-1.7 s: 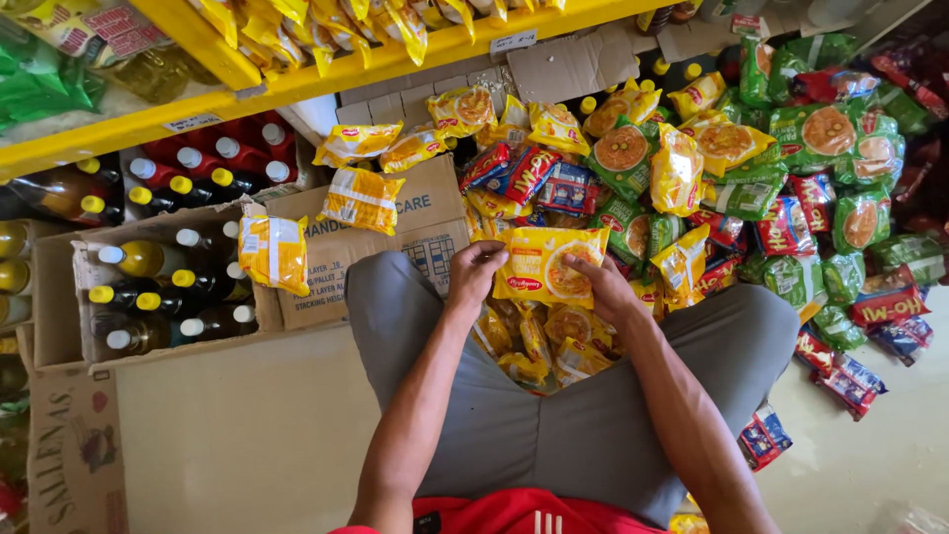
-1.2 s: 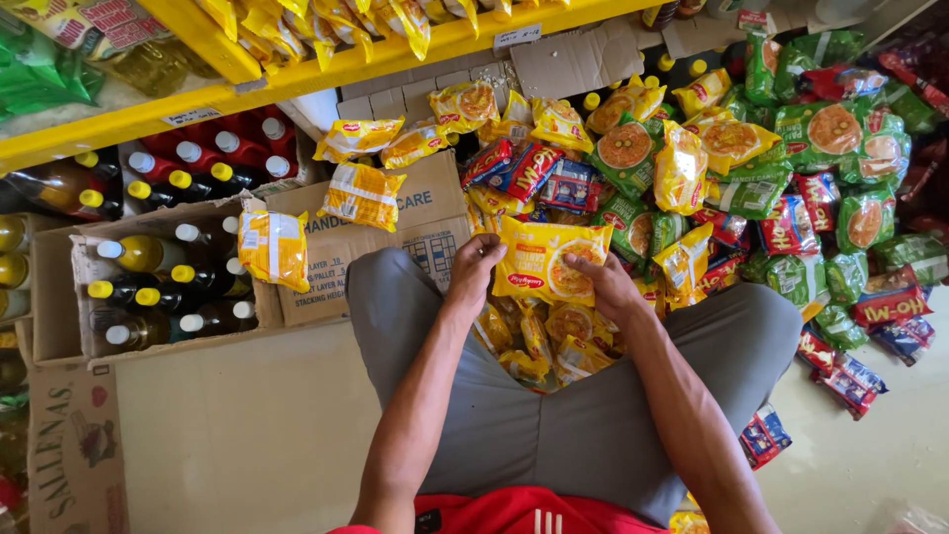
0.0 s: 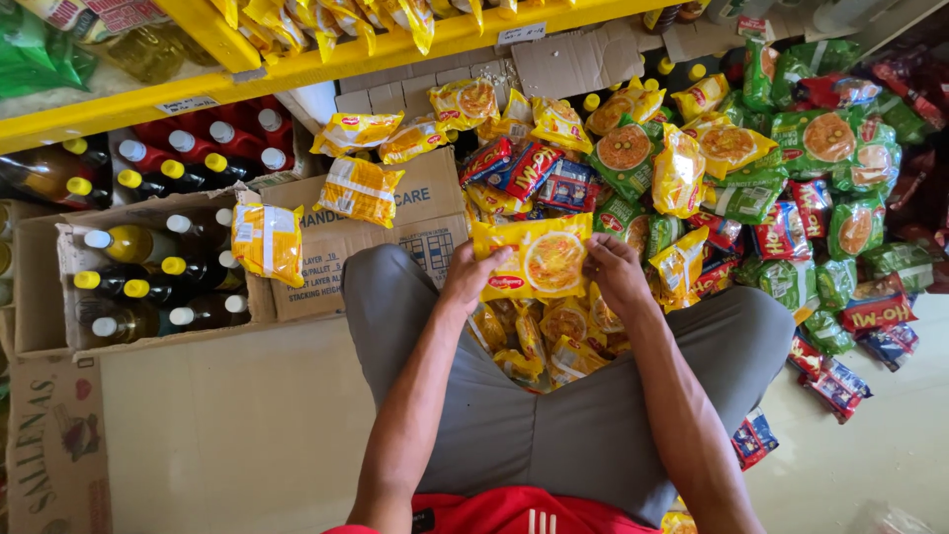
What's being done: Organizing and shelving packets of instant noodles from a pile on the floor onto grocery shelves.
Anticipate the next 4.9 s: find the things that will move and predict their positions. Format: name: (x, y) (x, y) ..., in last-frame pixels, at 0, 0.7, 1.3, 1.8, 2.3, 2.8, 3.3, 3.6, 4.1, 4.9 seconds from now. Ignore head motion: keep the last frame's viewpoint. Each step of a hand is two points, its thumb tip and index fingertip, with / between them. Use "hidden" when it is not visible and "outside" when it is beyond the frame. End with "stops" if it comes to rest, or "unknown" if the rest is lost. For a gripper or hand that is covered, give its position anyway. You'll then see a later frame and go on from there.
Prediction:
yellow instant noodle packet: (532, 258) (526, 252) (541, 252) (535, 253) (524, 235) (540, 85) outside outside outside hidden
left hand: (510, 251)/(510, 241) (498, 245)/(499, 229) (506, 248)/(509, 238) (509, 251)/(508, 243) (484, 208)/(496, 199) (460, 54)/(515, 59) outside outside outside outside
right hand: (594, 240)/(591, 241) (584, 241)/(579, 242) (569, 254)/(561, 242) (566, 255)/(558, 244) (594, 259)/(565, 216) (593, 170)/(582, 111) outside outside outside outside

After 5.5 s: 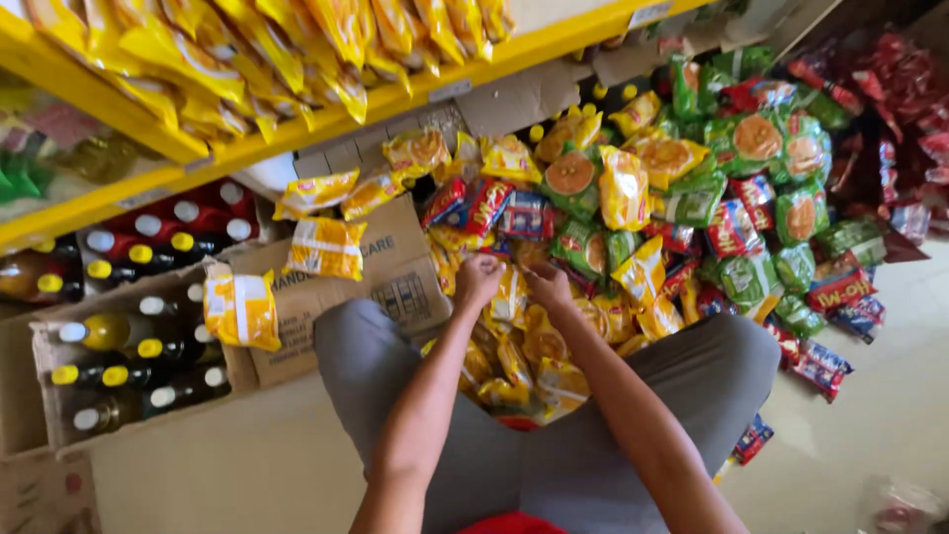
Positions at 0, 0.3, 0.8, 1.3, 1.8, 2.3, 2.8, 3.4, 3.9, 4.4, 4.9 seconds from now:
yellow instant noodle packet: (509, 297) (509, 297) (500, 276) (509, 273) (495, 275) (519, 267) (518, 269) (510, 265) (501, 270) (476, 258) (480, 259)
left hand: (503, 261)/(494, 261) (495, 306)/(484, 298) (491, 310)/(486, 299) (514, 320)/(528, 299) (459, 250)/(465, 245) (483, 268)/(485, 264) (480, 266)/(481, 268) (468, 260)/(469, 263) (483, 268)/(479, 253) (467, 260)/(460, 244) (466, 261)/(458, 243)
right hand: (525, 271)/(526, 268) (527, 302)/(525, 298) (504, 311)/(504, 295) (511, 285)/(516, 300) (518, 268)/(507, 263) (559, 251)/(560, 245) (564, 249)/(561, 250) (567, 246)/(566, 250) (561, 243)/(556, 244) (541, 259)/(539, 255) (548, 256)/(545, 257)

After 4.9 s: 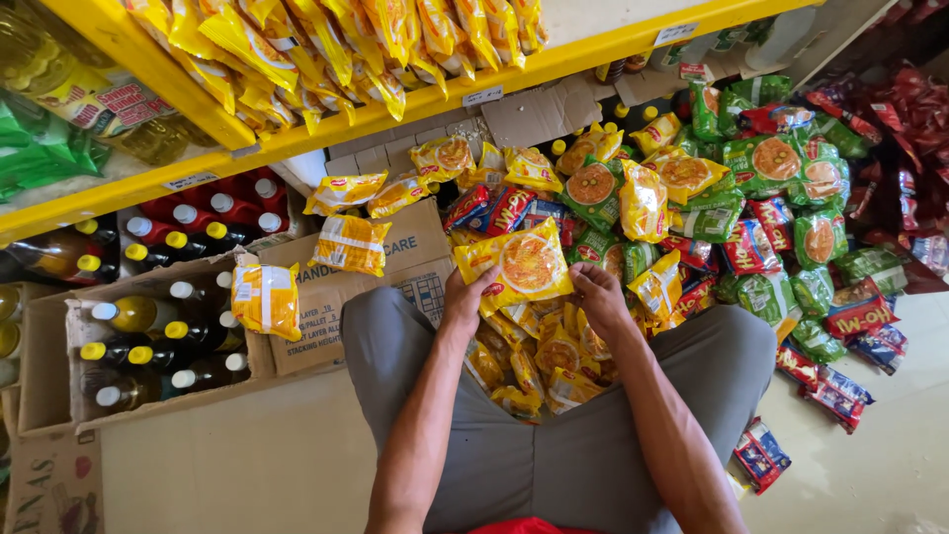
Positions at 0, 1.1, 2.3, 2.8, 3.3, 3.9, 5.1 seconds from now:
yellow instant noodle packet: (515, 266) (534, 274) (542, 267) (530, 283) (532, 282) (536, 273) (517, 272)
left hand: (496, 269)/(489, 252) (492, 268)/(495, 269) (490, 270)/(491, 271) (478, 261)/(480, 258) (474, 260)/(476, 260) (490, 268)/(489, 265) (491, 263)/(495, 250)
right hand: (574, 270)/(571, 271) (570, 275)/(563, 268) (579, 272)/(572, 258) (565, 282)/(559, 270) (569, 278)/(564, 268) (574, 273)/(569, 260) (569, 300)/(577, 240)

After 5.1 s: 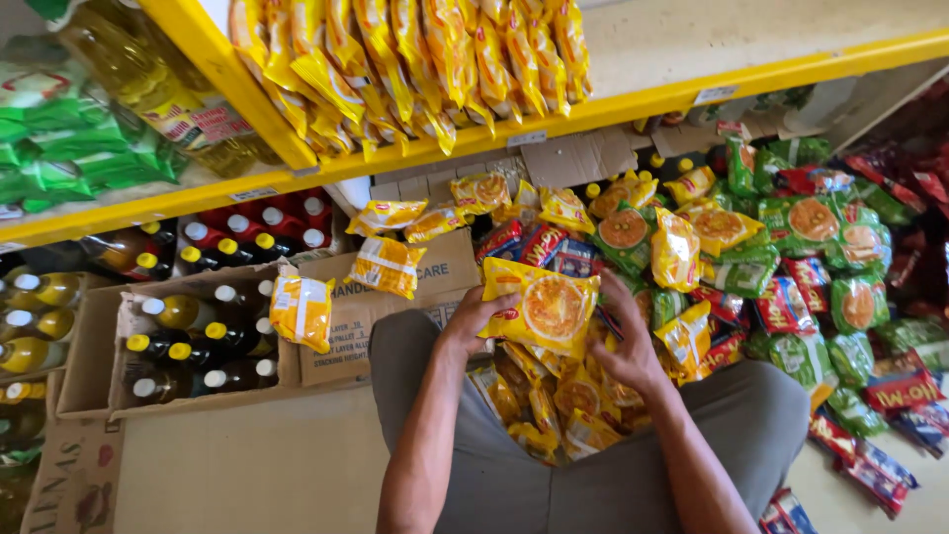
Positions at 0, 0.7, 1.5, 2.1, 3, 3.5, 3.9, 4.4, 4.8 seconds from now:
yellow instant noodle packet: (540, 307) (532, 168) outside outside outside outside hidden hidden hidden
left hand: (515, 296)/(520, 285) (513, 163)/(518, 147) (496, 10)/outside (466, 8)/outside (473, 35)/outside (482, 31)/outside (489, 110)/(474, 82) (503, 288)/(498, 287) (513, 343)/(510, 338)
right hand: (588, 339)/(599, 282) (556, 227)/(563, 182) (479, 53)/(492, 7) (468, 56)/(475, 3) (472, 41)/outside (473, 61)/outside (513, 155)/(535, 104) (524, 304)/(528, 290) (511, 329)/(523, 312)

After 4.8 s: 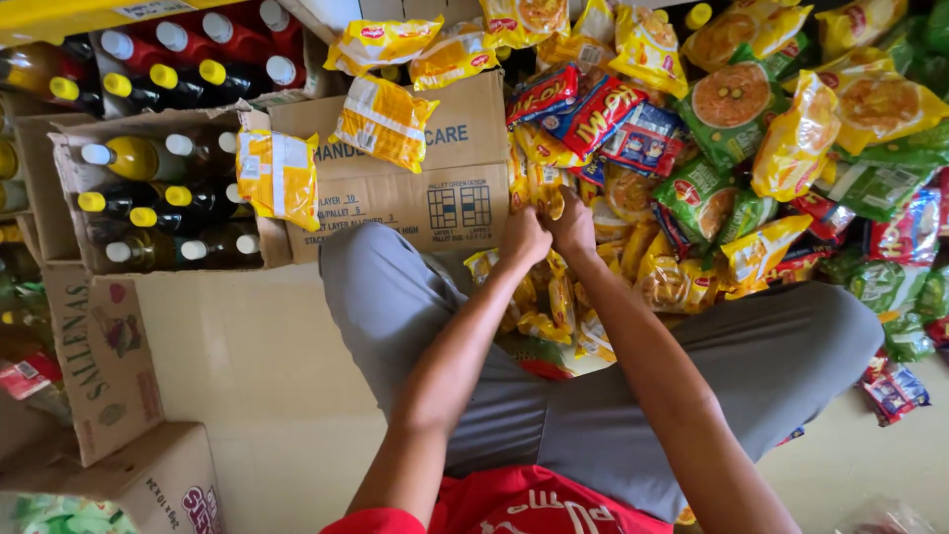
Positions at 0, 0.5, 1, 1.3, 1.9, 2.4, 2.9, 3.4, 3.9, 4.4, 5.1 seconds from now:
yellow instant noodle packet: (547, 194) (523, 181) (531, 199) (549, 232) (604, 272) (631, 280) (627, 294) (633, 285) (644, 280) (631, 284) (625, 275)
left hand: (540, 227)/(537, 217) (530, 229)/(535, 214) (538, 209)/(544, 203) (527, 179)/(541, 188) (549, 202)/(555, 186) (557, 209)/(559, 201) (554, 227)/(557, 208) (550, 215)/(548, 204) (573, 247)/(578, 229) (560, 226)/(552, 217) (551, 227)/(556, 207)
right hand: (540, 208)/(561, 186) (532, 210)/(543, 202) (553, 206)/(551, 204) (574, 195)/(574, 192) (643, 235)/(629, 216) (687, 215)/(670, 207) (692, 221)/(670, 206) (709, 218)/(692, 204) (725, 216)/(697, 200) (697, 223)/(696, 211) (680, 220)/(686, 209)

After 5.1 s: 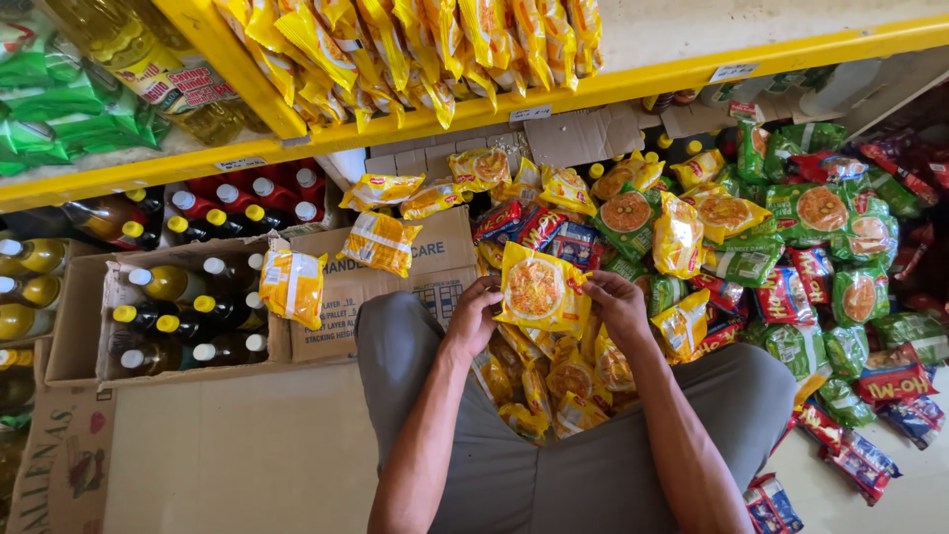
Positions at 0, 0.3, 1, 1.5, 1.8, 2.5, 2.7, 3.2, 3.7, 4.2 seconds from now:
yellow instant noodle packet: (543, 291) (542, 292) (549, 290) (546, 308) (540, 299) (558, 170) (572, 124) outside outside outside
left hand: (499, 295)/(501, 282) (499, 295)/(502, 282) (494, 295)/(500, 286) (528, 315)/(532, 298) (521, 307)/(521, 291) (546, 206)/(515, 164) (559, 162)/(538, 121) outside outside outside
right hand: (588, 284)/(590, 276) (587, 288)/(589, 282) (605, 275)/(601, 274) (595, 278)/(589, 275) (627, 268)/(624, 264) (537, 250)/(569, 195) (537, 225)/(570, 159) (563, 31)/outside outside outside

